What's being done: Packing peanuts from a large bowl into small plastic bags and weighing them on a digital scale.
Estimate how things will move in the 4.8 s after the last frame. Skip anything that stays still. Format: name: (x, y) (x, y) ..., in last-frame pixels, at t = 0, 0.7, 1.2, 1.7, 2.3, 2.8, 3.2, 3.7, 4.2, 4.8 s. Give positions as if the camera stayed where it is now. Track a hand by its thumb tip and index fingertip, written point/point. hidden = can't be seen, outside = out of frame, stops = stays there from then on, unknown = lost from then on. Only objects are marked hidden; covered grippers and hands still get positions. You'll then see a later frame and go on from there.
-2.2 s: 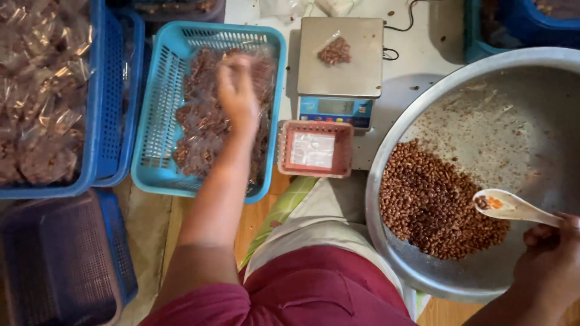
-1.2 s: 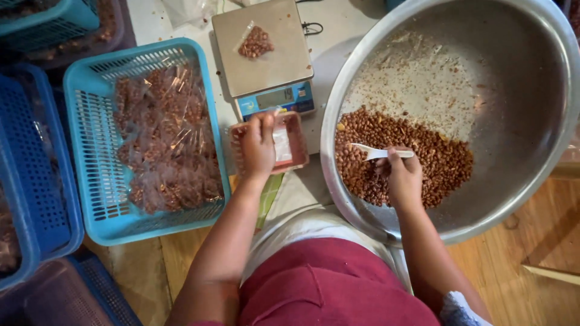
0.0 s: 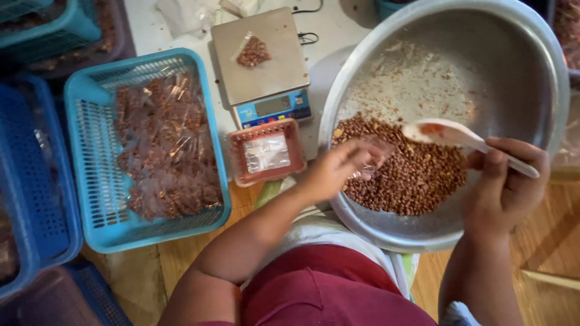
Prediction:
white plastic spoon: (462, 139) (454, 161) (438, 162) (377, 178) (392, 150) (454, 131) (453, 137) (424, 165) (385, 166) (454, 158)
small clear peanut bag: (252, 52) (234, 65) (169, 115) hidden hidden hidden hidden hidden hidden hidden
small clear peanut bag: (370, 156) (249, 75) (249, 75) (249, 75) (249, 75) (249, 75) (249, 75) (249, 75) (279, 101) (380, 177)
small clear peanut bag: hidden hidden hidden hidden (275, 120) (381, 161) (382, 165) (250, 56) (236, 49) (236, 49)
left hand: (365, 155)/(376, 154) (245, 60)/(227, 46) (185, 119)/(164, 105) (275, 156)/(267, 137) (275, 119)/(288, 106) (380, 175)/(380, 164) (386, 179)/(389, 155) (263, 55)/(256, 39) (258, 90)/(268, 90) (375, 200)/(385, 155)
right hand: (497, 150)/(496, 147) (490, 164)/(489, 165) (474, 165)/(472, 165) (372, 162)/(382, 165) (405, 132)/(402, 137) (490, 123)/(490, 130) (494, 126)/(488, 133) (453, 158)/(450, 160) (407, 161)/(402, 162) (492, 173)/(490, 167)

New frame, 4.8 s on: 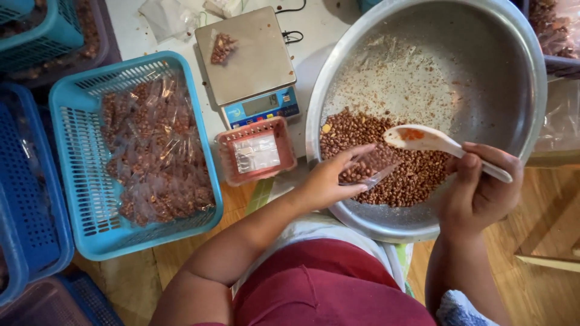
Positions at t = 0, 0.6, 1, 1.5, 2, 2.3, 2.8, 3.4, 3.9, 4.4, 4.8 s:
white plastic spoon: (440, 144) (448, 154) (440, 148) (440, 150) (377, 177) (344, 154) (384, 138) (439, 138) (398, 176) (338, 151) (371, 135)
small clear peanut bag: (370, 168) (245, 70) (226, 82) (152, 115) hidden hidden hidden hidden hidden hidden hidden
small clear peanut bag: (223, 48) (223, 48) (195, 83) (140, 114) hidden hidden hidden hidden hidden hidden hidden
small clear peanut bag: hidden hidden hidden hidden hidden (234, 126) (292, 135) (386, 158) (256, 72) (241, 74) (241, 74)
left hand: (366, 191)/(374, 146) (251, 73)/(250, 58) (204, 74)/(186, 58) (163, 116)/(147, 103) (264, 149)/(256, 138) (249, 119)/(241, 112) (292, 129)/(309, 128) (389, 179)/(390, 155) (263, 71)/(267, 67) (261, 153)/(253, 139) (250, 117)/(258, 109)
right hand: (476, 156)/(474, 151) (487, 156)/(483, 158) (486, 149)/(467, 151) (474, 155)/(460, 157) (376, 166)/(387, 170) (339, 142)/(344, 147) (397, 119)/(392, 124) (466, 144)/(457, 143) (406, 163)/(403, 171) (333, 136)/(335, 136) (379, 114)/(377, 119)

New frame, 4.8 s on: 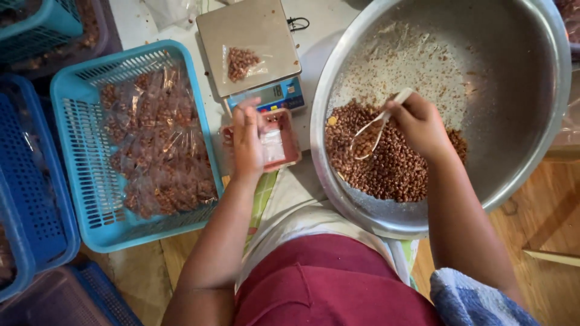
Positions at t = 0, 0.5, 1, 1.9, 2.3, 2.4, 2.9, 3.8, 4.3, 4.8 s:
white plastic spoon: (379, 126) (429, 109) (443, 114) (382, 146) (388, 144) (413, 134) (453, 133) (435, 149) (407, 145) (402, 146)
small clear peanut bag: (243, 63) (243, 63) (243, 63) (240, 66) (330, 131) (358, 166) (355, 169) (238, 59) stops
small clear peanut bag: (249, 110) (373, 140) (381, 147) (232, 31) (232, 31) (232, 31) (232, 31) (347, 125) (383, 187) (382, 189)
left hand: (252, 108)/(260, 99) (371, 155)/(368, 149) (384, 167)/(382, 139) (254, 62)/(252, 57) (334, 134)/(343, 118) (361, 176)/(376, 150) (356, 160)/(369, 163) (335, 105)/(349, 106) (389, 175)/(397, 164) (379, 161)/(386, 174)
right hand: (387, 104)/(385, 109) (460, 94)/(453, 101) (477, 101)/(471, 107) (398, 139)/(396, 140) (415, 136)/(411, 137) (440, 129)/(437, 131) (491, 137)/(486, 136) (468, 145)/(464, 148) (438, 138)/(430, 139) (429, 134)/(422, 136)

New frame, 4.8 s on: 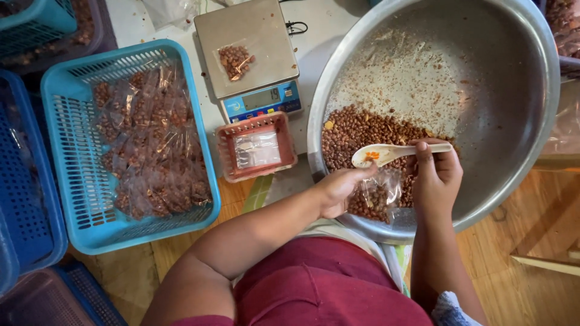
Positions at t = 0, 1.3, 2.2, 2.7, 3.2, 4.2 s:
white plastic spoon: (396, 152) (397, 155) (337, 145) (346, 130) (446, 129) (439, 188)
small clear peanut bag: hidden hidden (240, 126) (271, 139) (375, 158) (236, 69)
left hand: (373, 166)/(380, 179) (160, 119)/(171, 113) (247, 117)/(249, 113) (272, 128)/(291, 130) (372, 169)/(371, 161) (267, 108)/(255, 98)
right hand: (423, 142)/(416, 143) (425, 145)/(422, 149) (331, 124)/(338, 127) (355, 112)/(349, 118) (480, 128)/(470, 133) (455, 167)/(455, 176)

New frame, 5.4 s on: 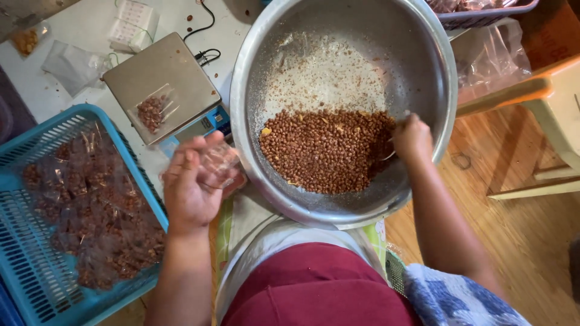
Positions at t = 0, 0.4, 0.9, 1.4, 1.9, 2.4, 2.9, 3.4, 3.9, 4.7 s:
white plastic spoon: (391, 145) (383, 134) (360, 132) (406, 117) (394, 132) (373, 134) (389, 124) (400, 140) (401, 140) (386, 134)
small clear peanut bag: (153, 110) (153, 110) (153, 110) (153, 110) (165, 117) (276, 157) (326, 168) (164, 113) (144, 105) (144, 105)
small clear peanut bag: (216, 163) (294, 168) (330, 156) (268, 129) (139, 88) (139, 88) (139, 88) (139, 88) (210, 104) (331, 171)
left hand: (187, 153)/(198, 142) (306, 178)/(307, 169) (333, 174)/(330, 150) (253, 123)/(268, 121) (181, 111)/(166, 104) (283, 170)/(286, 146) (325, 177)/(331, 158) (182, 112)/(160, 91) (182, 94)/(192, 86) (337, 190)/(340, 156)
right hand: (399, 124)/(405, 129) (393, 115)/(394, 122) (380, 121)/(378, 121) (433, 104)/(430, 109) (420, 120)/(415, 124) (398, 120)/(394, 125) (422, 115)/(416, 119) (420, 132)/(420, 133) (422, 134)/(420, 137) (417, 127)/(410, 129)

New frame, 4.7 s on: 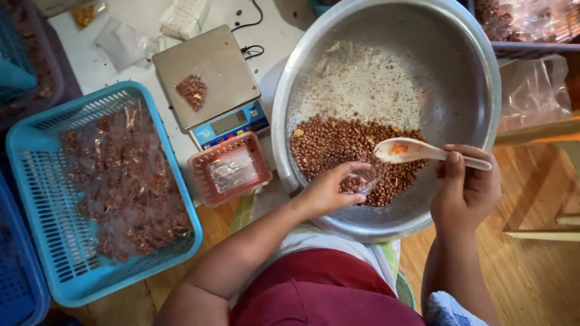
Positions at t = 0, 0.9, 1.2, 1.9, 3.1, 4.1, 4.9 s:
white plastic spoon: (426, 152) (426, 154) (428, 154) (433, 149) (440, 139) (434, 152) (427, 136)
small clear peanut bag: (192, 91) (195, 70) (263, 100) (353, 179) hidden hidden hidden
small clear peanut bag: (359, 181) (202, 84) (206, 85) (206, 85) hidden hidden hidden
small clear peanut bag: hidden hidden hidden hidden hidden (213, 149) (360, 171)
left hand: (363, 200)/(370, 167) (210, 69)/(187, 48) (238, 94)/(250, 89) (362, 188)/(368, 166) (90, 171)/(120, 152) (202, 144)/(207, 131) (360, 184)/(361, 172)
right hand: (460, 150)/(451, 151) (445, 152)/(444, 154) (451, 154)/(447, 154) (473, 145)/(470, 147) (480, 139)/(475, 147) (449, 140)/(450, 137) (452, 121)/(447, 125)

